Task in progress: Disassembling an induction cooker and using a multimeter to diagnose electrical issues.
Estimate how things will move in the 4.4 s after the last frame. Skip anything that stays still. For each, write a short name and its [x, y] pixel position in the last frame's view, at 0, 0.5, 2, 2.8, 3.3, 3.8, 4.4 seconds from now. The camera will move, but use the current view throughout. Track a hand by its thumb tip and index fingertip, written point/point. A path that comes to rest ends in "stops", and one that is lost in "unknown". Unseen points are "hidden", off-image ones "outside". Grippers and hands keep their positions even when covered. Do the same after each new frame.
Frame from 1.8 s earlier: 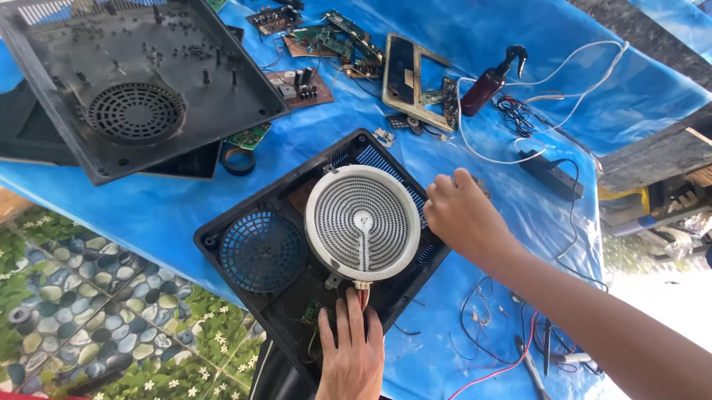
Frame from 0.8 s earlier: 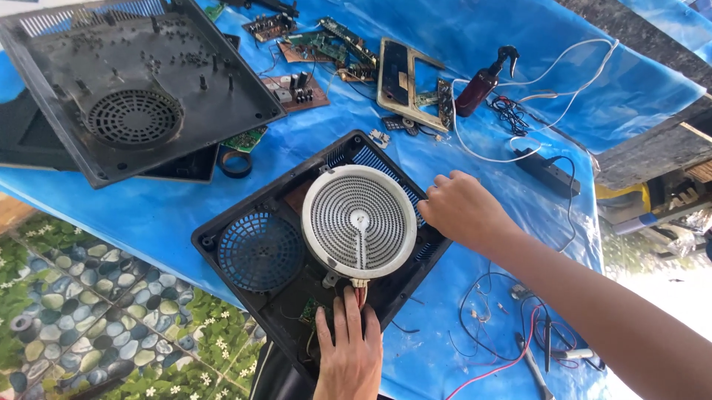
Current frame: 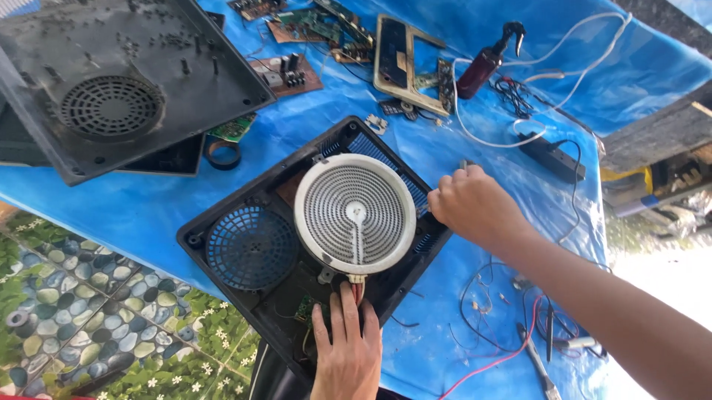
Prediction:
small clear-handled screwdriver: hidden hidden hidden [434, 187] [453, 189] [452, 186] [467, 187]
right hand: [454, 195]/[458, 207] [440, 206]/[440, 204] [442, 196]/[443, 205] [414, 199]/[409, 198] [473, 155]/[458, 151] [460, 171]/[449, 173] [485, 171]/[479, 172]

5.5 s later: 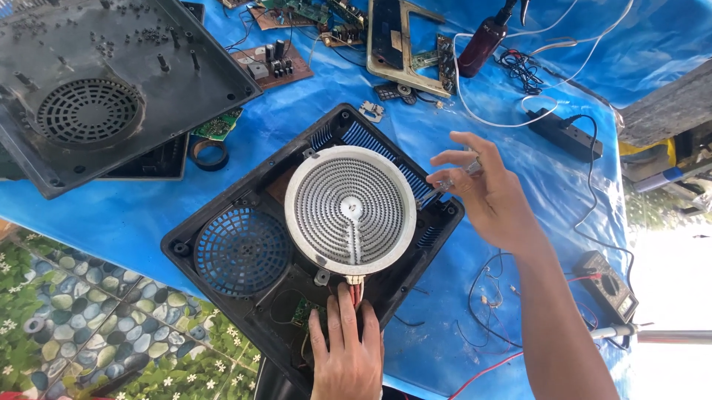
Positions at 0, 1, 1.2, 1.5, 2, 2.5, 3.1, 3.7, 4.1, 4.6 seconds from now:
black cooker base with round heating element: [316, 240] [316, 240] [316, 240] [316, 240] [316, 240] [316, 240] [316, 240] [311, 238] [322, 244] [330, 248]
small clear-handled screwdriver: [452, 181] [447, 178] [444, 181] [444, 178] [443, 176] [444, 179] [555, 149] [507, 184] [518, 188] [466, 238]
left hand: [372, 327]/[365, 308] [372, 326]/[365, 307] [374, 327]/[364, 307] [373, 328]/[364, 308] [375, 328]/[365, 307] [374, 332]/[365, 309] [388, 369]/[374, 337] [258, 336]/[219, 318] [302, 379]/[252, 339] outside/[326, 362]
right hand: [453, 174]/[451, 137] [447, 171]/[437, 147] [442, 166]/[440, 146] [443, 175]/[425, 150] [445, 169]/[434, 153] [441, 168]/[441, 160] [537, 147]/[533, 136] [497, 184]/[498, 182] [502, 187]/[506, 189] [436, 242]/[436, 236]

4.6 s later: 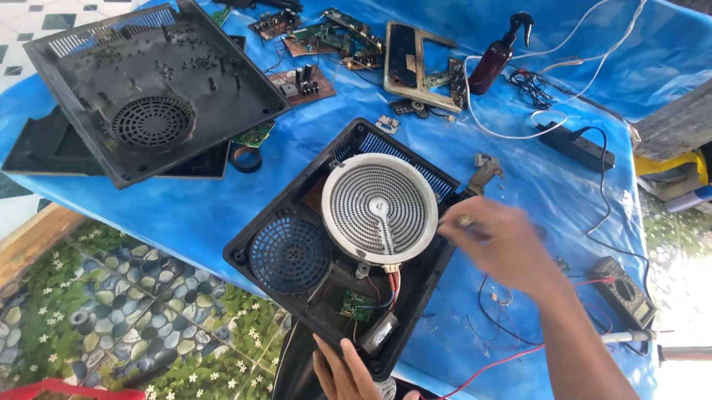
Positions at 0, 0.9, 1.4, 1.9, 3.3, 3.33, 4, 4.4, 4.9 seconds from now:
small clear-handled screwdriver: [469, 227] [437, 246] [431, 242] [434, 244] [391, 257] [392, 257] [387, 253] [389, 252] [380, 249]
left hand: [414, 378]/[343, 339] [285, 290]/[233, 263] [286, 287]/[238, 258] stops
right hand: [443, 231]/[443, 224] [376, 264]/[375, 274] [370, 274]/[363, 271] [373, 264]/[366, 267] [391, 257]/[383, 241] [391, 257]/[383, 241] [383, 255]/[377, 239] [384, 255]/[379, 234] [382, 262]/[365, 228]

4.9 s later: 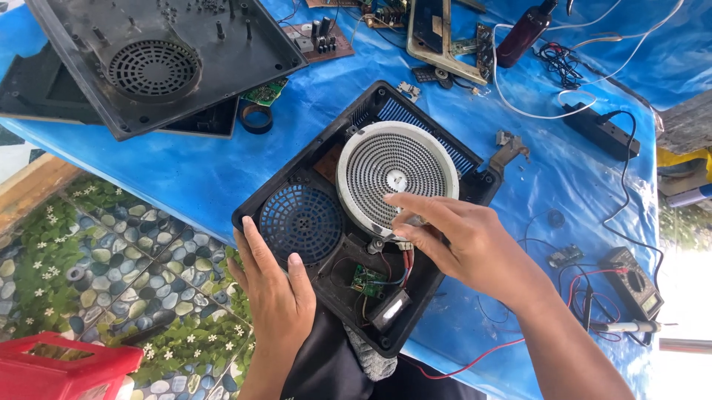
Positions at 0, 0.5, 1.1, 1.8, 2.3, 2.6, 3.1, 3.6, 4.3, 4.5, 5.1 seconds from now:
right hand: [405, 236]/[391, 197] [392, 229]/[391, 198] [386, 235]/[387, 189] [384, 230]/[392, 192] [395, 225]/[394, 185] [384, 235]/[391, 202] [391, 227]/[386, 184] [388, 234]/[393, 197] [388, 236]/[385, 204] [381, 231]/[392, 200] [398, 232]/[393, 188]

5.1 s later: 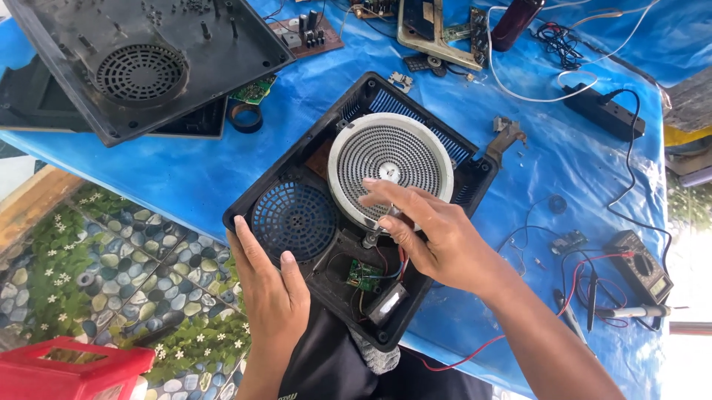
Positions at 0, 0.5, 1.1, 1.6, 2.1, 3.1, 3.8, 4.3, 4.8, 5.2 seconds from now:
black cooker base with round heating element: [359, 208] [359, 208] [360, 209] [361, 208] [358, 208] [355, 214] [345, 217] [343, 209] stops
small clear-handled screwdriver: [386, 219] [388, 219] [383, 220] [385, 220] [513, 168] [575, 145] [351, 98] [345, 94] [346, 99] [341, 100]
right hand: [384, 226]/[375, 180] [384, 227]/[380, 193] [377, 223]/[377, 197] [375, 226]/[382, 203] [499, 174]/[505, 147] [557, 141]/[556, 138] [344, 106]/[340, 114] [335, 108]/[335, 116] [338, 114]/[338, 122] [336, 120]/[340, 123]

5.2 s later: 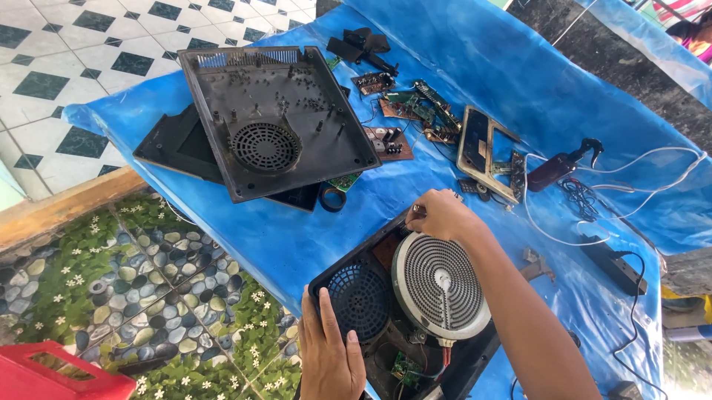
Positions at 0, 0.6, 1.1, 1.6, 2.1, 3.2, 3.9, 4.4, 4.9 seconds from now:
small clear-handled screwdriver: [417, 212] [417, 212] [466, 223] [466, 226] [419, 217] stops

